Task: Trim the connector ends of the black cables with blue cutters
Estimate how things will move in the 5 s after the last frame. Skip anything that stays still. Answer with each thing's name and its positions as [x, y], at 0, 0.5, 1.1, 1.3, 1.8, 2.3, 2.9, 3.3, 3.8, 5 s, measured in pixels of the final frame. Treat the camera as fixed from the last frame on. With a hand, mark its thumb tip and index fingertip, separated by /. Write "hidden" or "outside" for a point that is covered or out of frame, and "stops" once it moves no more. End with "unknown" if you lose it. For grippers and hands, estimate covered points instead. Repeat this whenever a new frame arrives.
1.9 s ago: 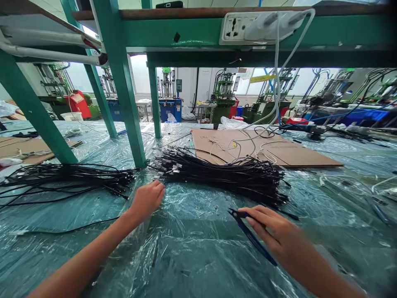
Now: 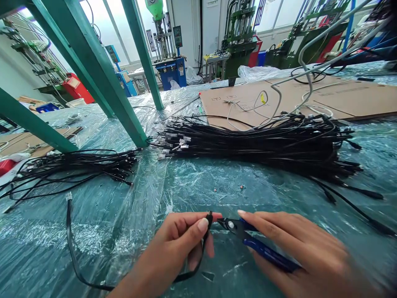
black cable with white connector: [102, 287] [103, 291] [102, 293] [119, 261] [121, 261] stops
left hand: [217, 216]/[230, 228] [218, 221]/[215, 224] [208, 213]/[206, 213] [212, 214]/[221, 227] [213, 217]/[218, 243] [214, 217]/[224, 234] [215, 219]/[225, 232] [215, 217]/[227, 230] [216, 219]/[227, 231] [215, 220]/[229, 228]

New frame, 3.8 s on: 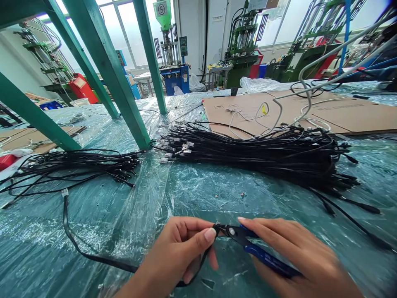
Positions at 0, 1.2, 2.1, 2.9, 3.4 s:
left hand: [219, 224]/[229, 237] [219, 226]/[232, 234] [220, 225]/[229, 248] [221, 226]/[225, 266] [223, 228]/[233, 236]

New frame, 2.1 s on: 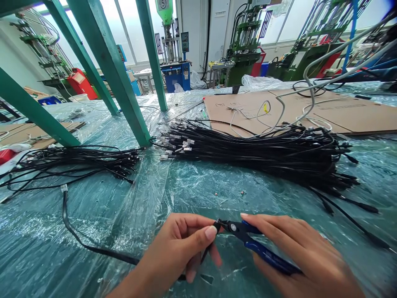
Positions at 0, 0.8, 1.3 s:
left hand: [221, 222]/[229, 244] [221, 223]/[224, 262] [224, 224]/[233, 233]

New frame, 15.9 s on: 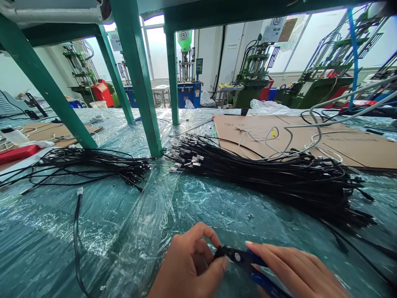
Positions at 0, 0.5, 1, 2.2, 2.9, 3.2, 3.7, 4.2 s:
black cable with white connector: [86, 291] [108, 294] [137, 236] [180, 218] [181, 219] [182, 220] stops
left hand: [225, 260]/[219, 253] [218, 256]/[213, 245] [217, 242]/[217, 237] [229, 244]/[233, 293] [234, 252]/[247, 272] [238, 250]/[249, 286] [241, 254]/[256, 262] [238, 255]/[250, 282]

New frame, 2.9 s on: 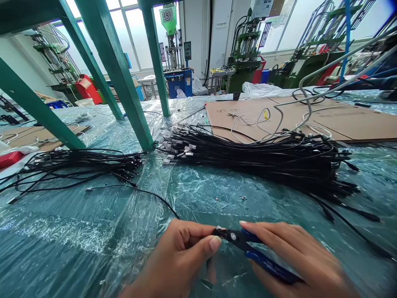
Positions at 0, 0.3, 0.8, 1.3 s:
left hand: [224, 234]/[239, 251] [227, 232]/[239, 263] [230, 235]/[246, 240] [228, 236]/[241, 259]

